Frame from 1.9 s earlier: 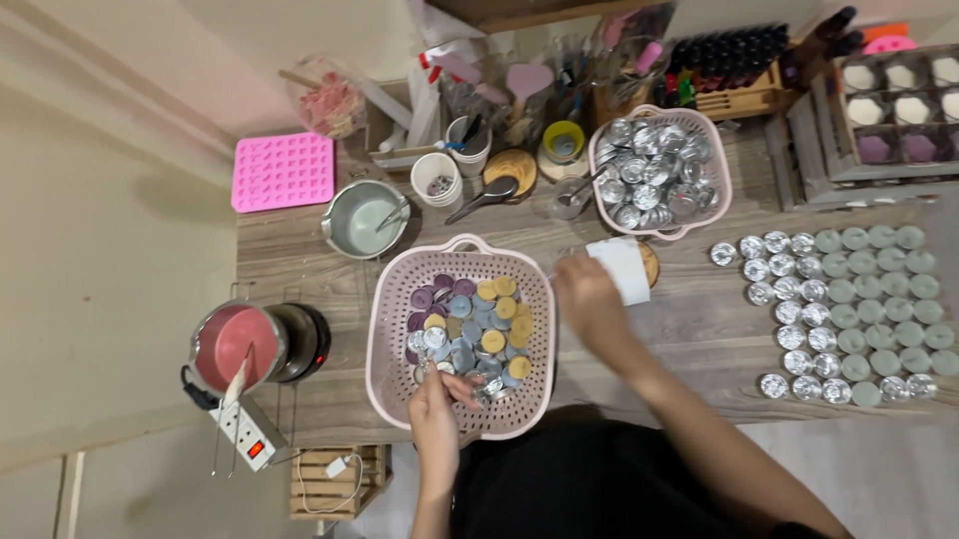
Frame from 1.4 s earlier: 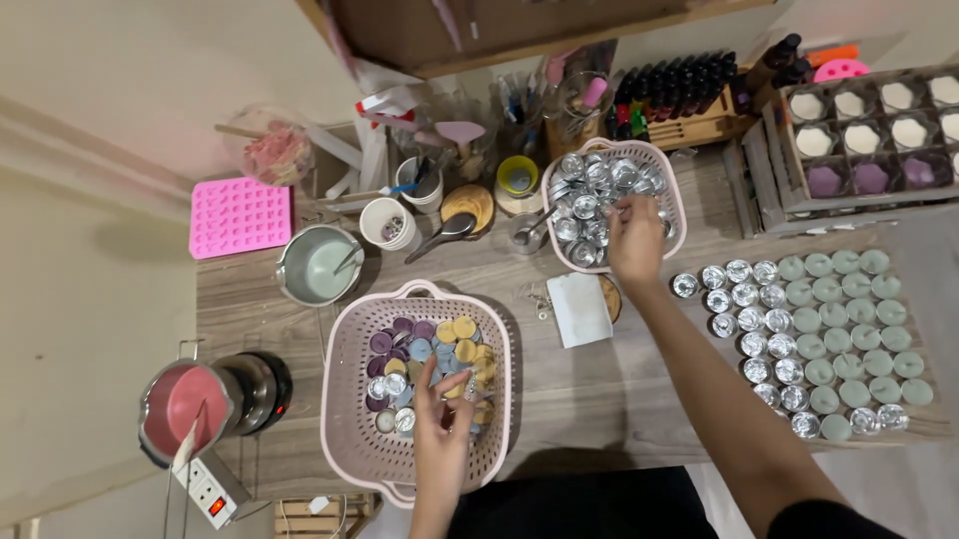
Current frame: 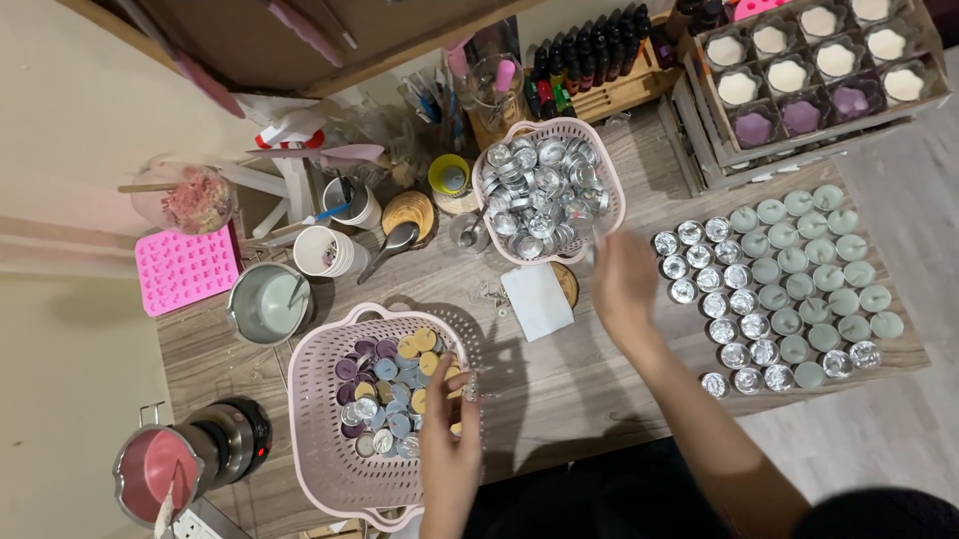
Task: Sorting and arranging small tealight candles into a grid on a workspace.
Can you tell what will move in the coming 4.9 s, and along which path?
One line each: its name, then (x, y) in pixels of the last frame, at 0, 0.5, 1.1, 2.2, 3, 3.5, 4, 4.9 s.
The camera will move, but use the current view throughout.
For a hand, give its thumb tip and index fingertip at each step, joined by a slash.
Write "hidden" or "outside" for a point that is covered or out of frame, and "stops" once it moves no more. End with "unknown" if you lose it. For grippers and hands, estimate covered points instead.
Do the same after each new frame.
silver tealight cup: (587, 232) (625, 301) (646, 279) hidden hidden (646, 280) stops
silver tealight cup: hidden hidden hidden (602, 200) (589, 291) (581, 315) (530, 333) (520, 319)
left hand: (472, 394)/(450, 356) (588, 339)/(593, 330) (611, 295)/(623, 296) (559, 384)/(554, 358) (575, 300)/(587, 291) (568, 323)/(568, 304) (521, 335)/(527, 327) (512, 321)/(524, 314)
right hand: (597, 243)/(601, 246) (691, 305)/(687, 312) (750, 347)/(730, 356) (601, 216)/(606, 203) (617, 319)/(606, 308) (636, 331)/(642, 303) (536, 327)/(527, 317) (611, 190)/(619, 185)

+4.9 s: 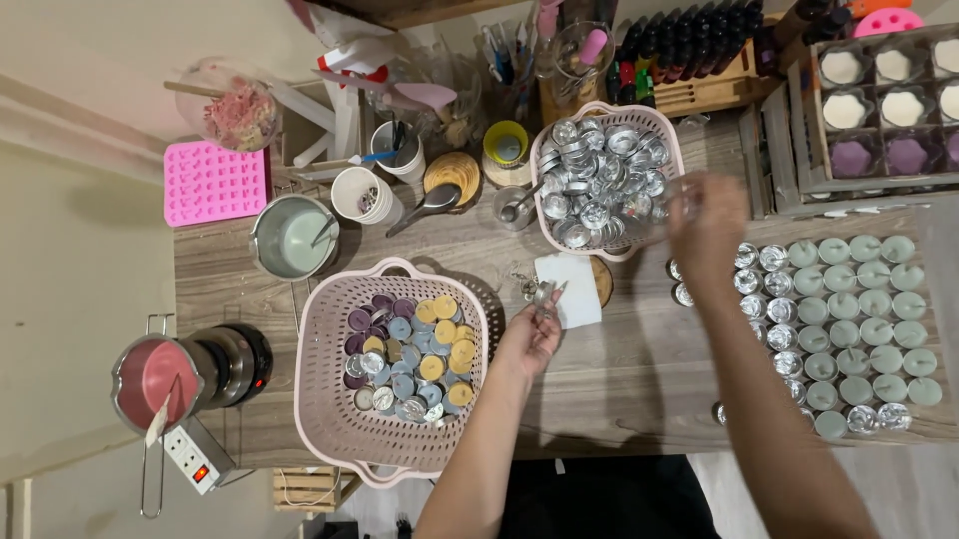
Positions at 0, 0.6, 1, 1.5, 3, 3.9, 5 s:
silver tealight cup: (545, 304) (572, 340) (575, 354) (586, 359) hidden hidden (608, 359)
silver tealight cup: hidden (667, 180) (683, 300) (705, 317) stops
silver tealight cup: hidden hidden hidden hidden (627, 270) (652, 345) (734, 332)
left hand: (536, 305)/(551, 299) (557, 338)/(561, 330) (563, 353)/(568, 340) (573, 360)/(575, 348) (613, 309)/(598, 267) (628, 351)/(636, 326) (610, 371)/(608, 350)
right hand: (673, 188)/(683, 184) (679, 187)/(680, 181) (695, 301)/(695, 298) (718, 331)/(732, 322) (643, 286)/(648, 272) (653, 351)/(657, 341) (732, 332)/(738, 335)

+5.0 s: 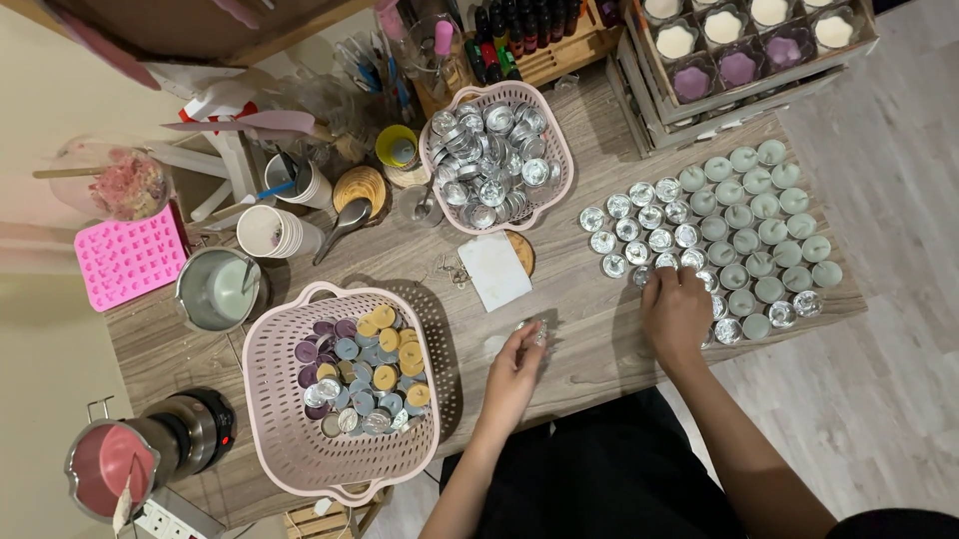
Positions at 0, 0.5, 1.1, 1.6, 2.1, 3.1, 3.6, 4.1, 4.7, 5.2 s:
silver tealight cup: hidden hidden hidden hidden hidden (547, 160) (498, 292) (492, 295) (505, 299) (508, 346)
silver tealight cup: hidden hidden hidden hidden hidden hidden hidden hidden (543, 176) (473, 286)
left hand: (540, 343)/(540, 323) (530, 344)/(530, 324) (501, 342)/(501, 320) (497, 348)/(498, 324) (499, 346)/(505, 328) (495, 346)/(500, 327) (484, 309)/(489, 290) (478, 313)/(478, 297) (494, 317)/(497, 306) (499, 361)/(503, 350)
right hand: (650, 276)/(658, 278) (627, 307)/(637, 298) (549, 221)/(556, 199) (533, 193)/(531, 185) (497, 285)/(493, 281) (562, 165)/(561, 163) (520, 290)/(517, 286) (529, 159)/(539, 159) (569, 177)/(573, 180) (479, 288)/(493, 281)

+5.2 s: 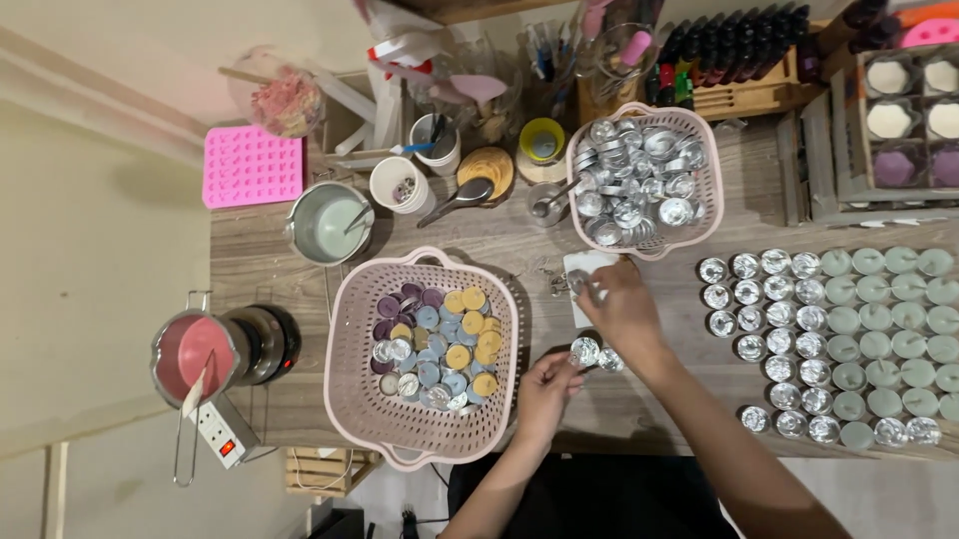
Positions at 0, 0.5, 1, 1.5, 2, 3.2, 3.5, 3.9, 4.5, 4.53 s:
silver tealight cup: (610, 359) (610, 359) (610, 359) (610, 359) (610, 359) (720, 390) (751, 376) (762, 363) stops
silver tealight cup: (584, 352) (577, 360) (600, 373) (620, 367) (640, 367) (724, 420) (755, 406) (763, 394) stops
silver tealight cup: (581, 283) (611, 291) (702, 356) (718, 342) (730, 343) stops
silver tealight cup: (754, 419) (754, 419) (754, 419) (754, 419) (754, 419) (754, 419) (770, 436) (762, 446) (764, 424) (765, 423)
left hand: (573, 363)/(576, 355) (564, 370)/(570, 362) (586, 382)/(579, 374) (612, 381)/(589, 343) (633, 382)/(615, 350) (703, 404)/(711, 392) (734, 394)/(740, 381) (743, 383)/(745, 368) stops
right hand: (582, 287)/(596, 285) (615, 293)/(628, 293) (714, 364)/(705, 366) (717, 359)/(715, 360) (722, 385)/(717, 371) (740, 457)/(771, 435) (752, 472)/(780, 451) (741, 467)/(763, 449) (739, 453)/(763, 429) (739, 452)/(763, 428)

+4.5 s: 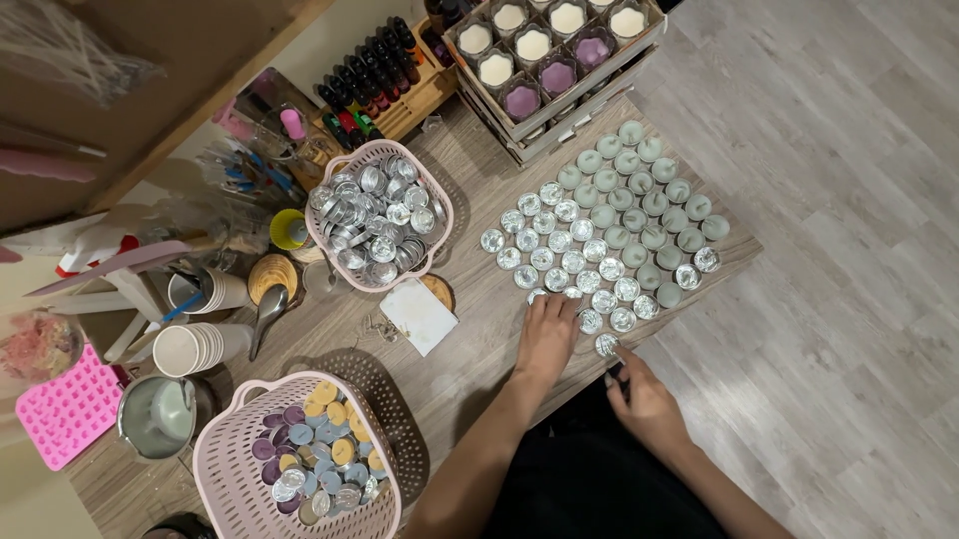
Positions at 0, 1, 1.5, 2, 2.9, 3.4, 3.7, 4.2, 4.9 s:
silver tealight cup: hidden hidden hidden hidden hidden hidden (407, 252) (372, 263) (463, 381)
left hand: (577, 321)/(573, 302) (441, 359)/(408, 340) (373, 426)/(333, 417) (365, 405)/(324, 393) (348, 414)/(309, 401) (375, 342)/(350, 317) (409, 268)/(390, 233) (375, 270)/(366, 258) (448, 385)/(451, 375)
right hand: (609, 381)/(618, 346) (546, 301)/(547, 272) (435, 228)/(425, 208) (435, 219)/(436, 211) (403, 343)/(401, 332) (448, 229)/(441, 197) (447, 221)/(440, 205) (459, 206)/(460, 195) (451, 224)/(449, 217)

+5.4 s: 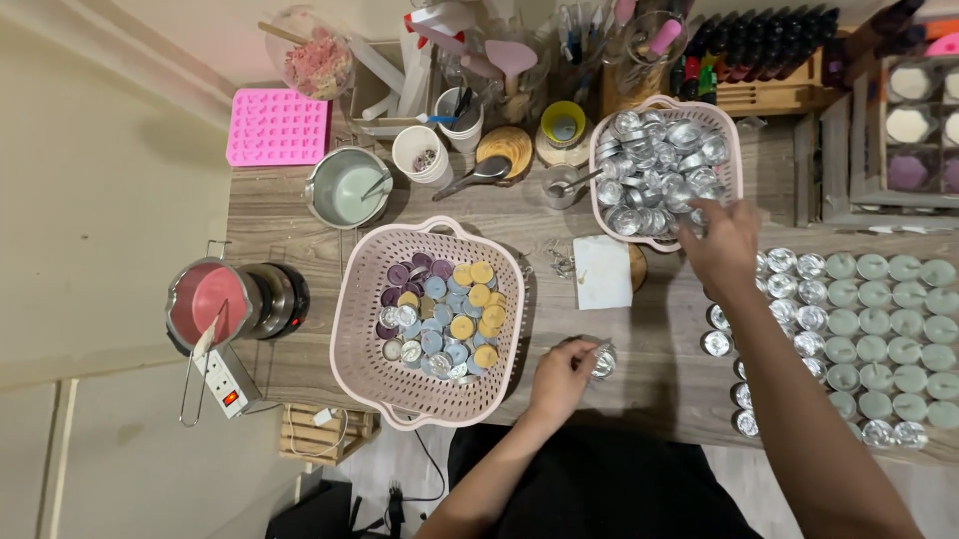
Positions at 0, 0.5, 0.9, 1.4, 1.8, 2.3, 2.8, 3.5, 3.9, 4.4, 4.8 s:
silver tealight cup: (601, 361) (587, 364) (591, 370) (608, 355) (619, 339) stops
silver tealight cup: hidden (704, 216) (729, 257) (663, 366) (681, 370) (678, 367) (699, 361) (691, 366) (727, 359) stops
silver tealight cup: hidden hidden hidden hidden hidden (668, 372) (655, 381) (646, 383) (650, 389) (695, 393) (721, 394)
left hand: (595, 355)/(599, 348) (581, 359)/(585, 352) (590, 361)/(590, 355) (607, 357)/(615, 343) (666, 406)/(693, 349) (674, 395)/(691, 350) (657, 395)/(671, 363) (650, 400)/(660, 367) (653, 405)/(663, 371) (700, 412)/(708, 385) (707, 422)/(697, 372)
right hand: (678, 230)/(691, 208) (704, 219)/(710, 210) (745, 263)/(745, 268) (683, 378)/(685, 379) (685, 376)/(688, 378) (681, 372)/(684, 372) (703, 370)/(711, 366) (686, 389)/(700, 370) (710, 386)/(735, 368) (736, 431)/(753, 422) (742, 446)/(753, 449)

